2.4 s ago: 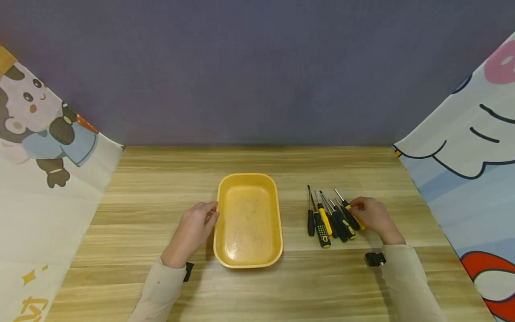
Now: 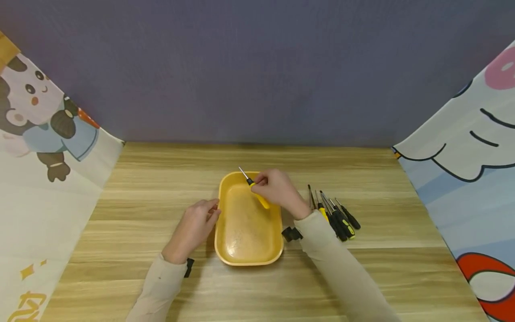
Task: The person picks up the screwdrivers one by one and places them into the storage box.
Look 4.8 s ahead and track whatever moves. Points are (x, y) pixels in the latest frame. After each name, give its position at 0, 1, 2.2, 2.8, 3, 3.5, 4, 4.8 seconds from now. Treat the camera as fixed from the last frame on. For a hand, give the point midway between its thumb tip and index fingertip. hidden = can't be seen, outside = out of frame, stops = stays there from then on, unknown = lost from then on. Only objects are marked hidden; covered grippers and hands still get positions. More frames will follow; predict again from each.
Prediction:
small yellow-handled screwdriver: (257, 192) (240, 212) (229, 217) stops
small black screwdriver: (350, 216) (350, 216) (350, 216) (350, 216) (350, 216) (351, 216) (351, 216) (338, 207)
right hand: (255, 187) (240, 211) (265, 194) (324, 200) (341, 202) (351, 210) (351, 213) (335, 199)

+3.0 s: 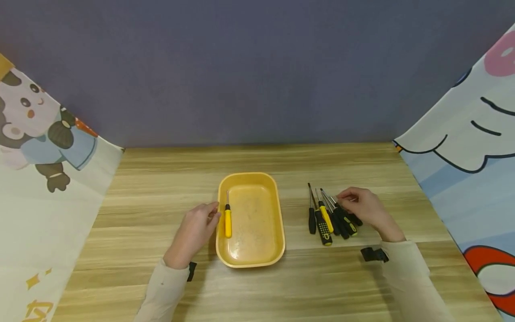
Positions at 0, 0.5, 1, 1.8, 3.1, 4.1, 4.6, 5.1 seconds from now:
small black screwdriver: (352, 216) (352, 214) (352, 214) (337, 205) (252, 194) (235, 216) stops
right hand: (341, 199) (351, 207) (352, 210) (334, 197) (250, 188) (237, 205) (239, 198) (271, 194)

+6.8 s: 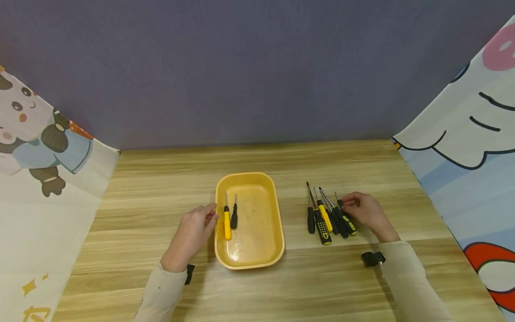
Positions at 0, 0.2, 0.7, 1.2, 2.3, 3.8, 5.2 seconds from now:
small black screwdriver: (343, 207) (343, 207) (340, 203) (315, 199) (240, 196) (237, 217) (237, 217)
right hand: (346, 205) (346, 206) (345, 200) (319, 192) (242, 192) (240, 196) (341, 211)

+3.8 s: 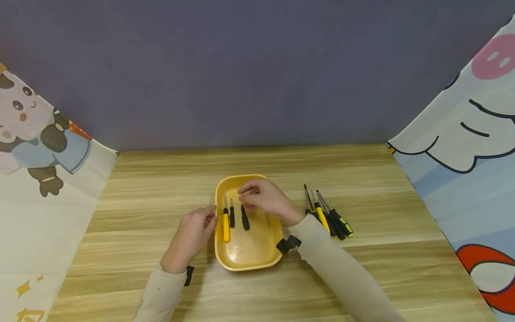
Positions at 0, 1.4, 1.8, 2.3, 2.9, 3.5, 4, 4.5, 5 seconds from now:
large black and yellow screwdriver: (338, 219) (338, 218) (339, 218) (340, 215) (313, 207) (265, 199) (243, 204) (236, 216) (231, 226)
right hand: (240, 197) (338, 213) (338, 213) (339, 210) (314, 200) (264, 193) (241, 197) (235, 209) (235, 205)

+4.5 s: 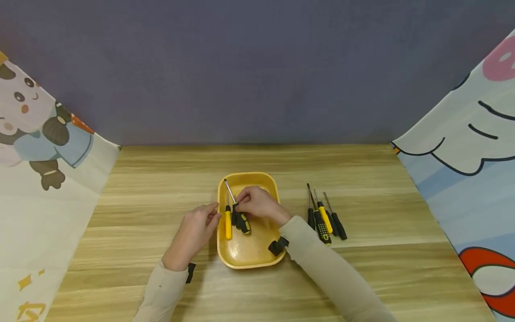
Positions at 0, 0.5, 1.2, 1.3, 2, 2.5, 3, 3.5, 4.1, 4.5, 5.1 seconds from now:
large black and yellow screwdriver: (239, 214) (233, 224) stops
medium black screwdriver: (336, 220) (336, 220) (336, 220) (336, 220) (336, 220) (338, 222) (339, 221) (324, 209) (285, 204) (263, 202) (249, 207)
right hand: (237, 207) (238, 203) (290, 197) (298, 199) (341, 212) (338, 216) (339, 215) (322, 201) (280, 193) (259, 193) (244, 200)

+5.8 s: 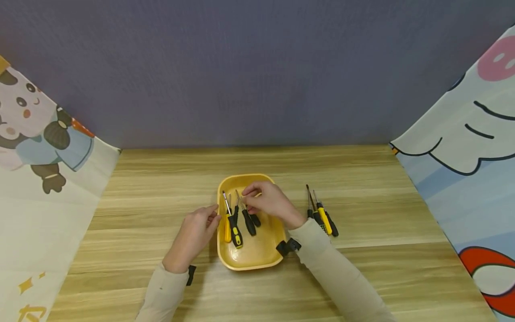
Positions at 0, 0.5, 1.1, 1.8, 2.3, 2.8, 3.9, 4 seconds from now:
short black screwdriver: (332, 224) (332, 224) (332, 224) (332, 224) (334, 224) (333, 222) (278, 199) (269, 198)
right hand: (244, 199) (272, 194) (318, 203) (333, 214) (333, 216) (333, 216) (276, 191) (267, 190)

